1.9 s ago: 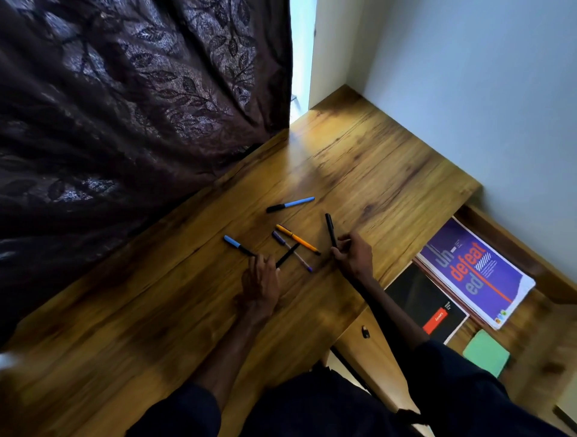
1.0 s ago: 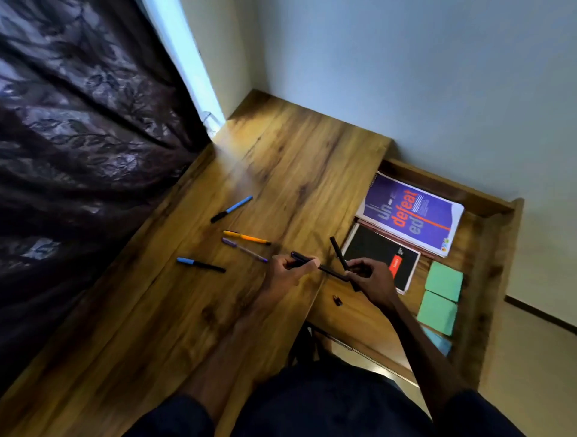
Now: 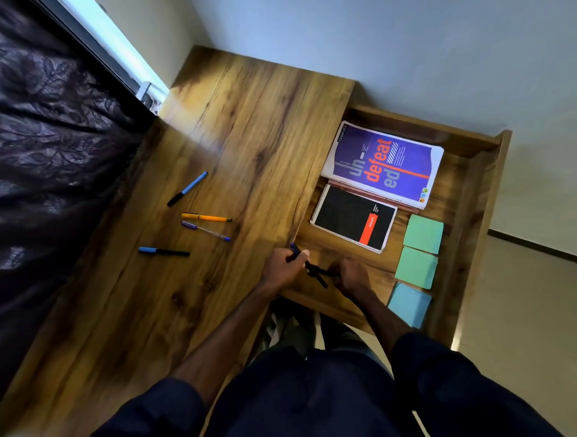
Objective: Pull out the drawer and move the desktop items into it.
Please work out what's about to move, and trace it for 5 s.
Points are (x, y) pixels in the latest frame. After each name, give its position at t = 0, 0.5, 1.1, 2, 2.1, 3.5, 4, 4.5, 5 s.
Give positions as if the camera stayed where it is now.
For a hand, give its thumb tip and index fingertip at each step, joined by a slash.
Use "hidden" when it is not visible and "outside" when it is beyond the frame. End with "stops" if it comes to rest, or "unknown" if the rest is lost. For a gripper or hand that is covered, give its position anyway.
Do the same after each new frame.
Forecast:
black pen: (328, 273) (338, 261) (335, 276) (335, 267) stops
slim black pen: (309, 267) (318, 268) (320, 276) (332, 274) stops
orange pen: (206, 217) (206, 217) (206, 217) (206, 217) (206, 217) (206, 217) (202, 217) (219, 200) (249, 196)
clear pen with purple cap: (206, 232) (206, 232) (206, 232) (206, 232) (206, 232) (206, 232) (206, 232) (207, 230) (219, 224)
left hand: (304, 253)/(304, 266) (314, 258)/(311, 267) (316, 265)/(315, 277) (307, 264)/(310, 267) (306, 264)/(309, 268) (235, 240)/(239, 237) (179, 255)/(183, 252) (208, 221)/(196, 227) (223, 219)/(227, 234)
right hand: (336, 277)/(329, 273) (350, 269)/(344, 262) (335, 268)/(334, 265) (340, 268)/(338, 267) (340, 268)/(339, 267) (248, 213)/(251, 216) (210, 225)/(207, 220) (230, 210)/(226, 203) (256, 210)/(256, 205)

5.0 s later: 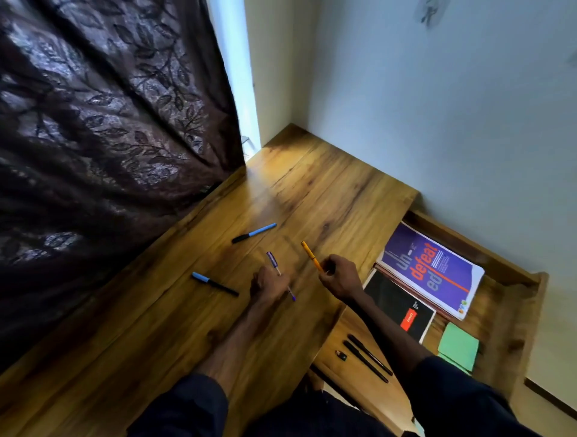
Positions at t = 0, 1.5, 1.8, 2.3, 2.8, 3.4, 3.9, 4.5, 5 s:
orange pen: (314, 259) (379, 348) (377, 346) stops
clear pen with purple cap: (280, 276) (356, 318) (355, 322) (349, 326) (359, 328) (372, 329) (383, 342) stops
left hand: (291, 273)/(287, 287) (359, 319)/(356, 324) (357, 323)/(354, 328) (351, 327)/(349, 331) (362, 329)/(358, 332) (368, 329)/(367, 334) (356, 335)/(358, 334) stops
right hand: (320, 274)/(321, 269) (389, 359)/(386, 356) (387, 355)/(386, 353) (382, 358)/(382, 359) (376, 333)/(371, 331) (376, 341)/(374, 334) (390, 349)/(388, 346) (393, 350)/(388, 349) (388, 350)/(386, 346)

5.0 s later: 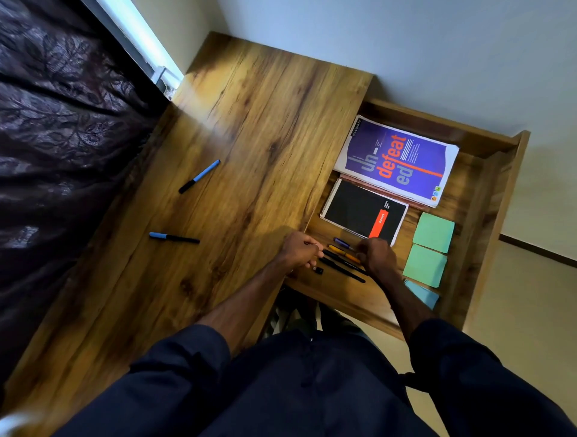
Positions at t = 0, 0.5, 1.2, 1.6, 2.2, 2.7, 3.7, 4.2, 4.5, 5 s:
blue pen with black cap: (199, 177) (199, 177) (199, 177) (199, 177) (198, 177) (228, 187) (361, 246) stops
black pen with blue cap: (174, 238) (174, 238) (174, 238) (172, 234) (200, 219) (223, 226) (312, 248) (320, 253) stops
left hand: (319, 250)/(319, 248) (292, 233)/(296, 234) (172, 245)/(175, 245) (166, 239)/(173, 247) (191, 207)/(194, 215) (217, 213)/(221, 222) (315, 239)/(311, 242) (323, 243)/(321, 244) (322, 245)/(318, 245) (321, 247)/(317, 247)
right hand: (359, 254)/(357, 251) (306, 213)/(306, 208) (190, 238)/(192, 232) (190, 238)/(194, 239) (209, 184)/(204, 173) (231, 185)/(228, 185) (366, 255)/(363, 250) (363, 251)/(363, 247) stops

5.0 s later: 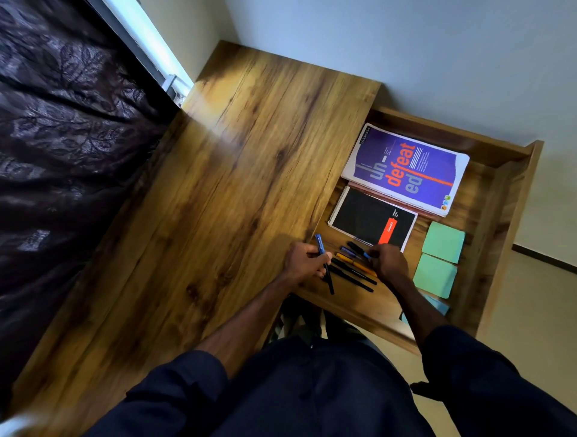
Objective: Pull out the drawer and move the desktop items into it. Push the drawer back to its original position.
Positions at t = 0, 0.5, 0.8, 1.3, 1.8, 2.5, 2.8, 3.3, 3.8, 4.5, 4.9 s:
black pen with blue cap: (325, 264) (323, 267) (325, 265) (346, 249) (376, 249) (368, 250) (368, 249) (369, 252) (377, 261) stops
left hand: (328, 255)/(324, 256) (327, 258)/(323, 258) (329, 256)/(326, 257) (349, 240)/(340, 247) (339, 253)/(339, 254) (332, 257)/(333, 257) (333, 259)/(333, 259) (333, 260)/(333, 260) (334, 259)/(335, 259) (358, 275)/(359, 275) (365, 289)/(367, 291)
right hand: (371, 258)/(367, 255) (368, 260)/(363, 256) (365, 256)/(364, 253) (350, 258)/(346, 248) (376, 255)/(375, 251) (371, 254)/(373, 256) (371, 253)/(372, 254) (375, 257)/(374, 256) (377, 252)/(377, 249) (416, 265)/(409, 265) (400, 284)/(394, 286)

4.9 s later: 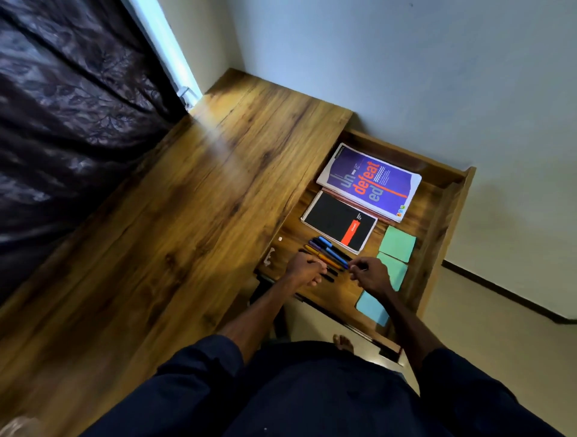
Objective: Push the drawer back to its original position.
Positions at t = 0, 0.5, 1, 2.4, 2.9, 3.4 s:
wooden desk drawer: (370, 232) (370, 232) (370, 232) (341, 210) (310, 202) (306, 199)
left hand: (323, 266)/(324, 269) (354, 292)/(356, 293) (401, 282)/(400, 283) (384, 247)/(388, 251) (303, 213)/(314, 231) (277, 191)/(291, 206)
right hand: (353, 267)/(348, 268) (369, 283)/(362, 286) (418, 266)/(412, 261) (415, 197)/(402, 219) (347, 167)/(337, 192) (318, 152)/(316, 181)

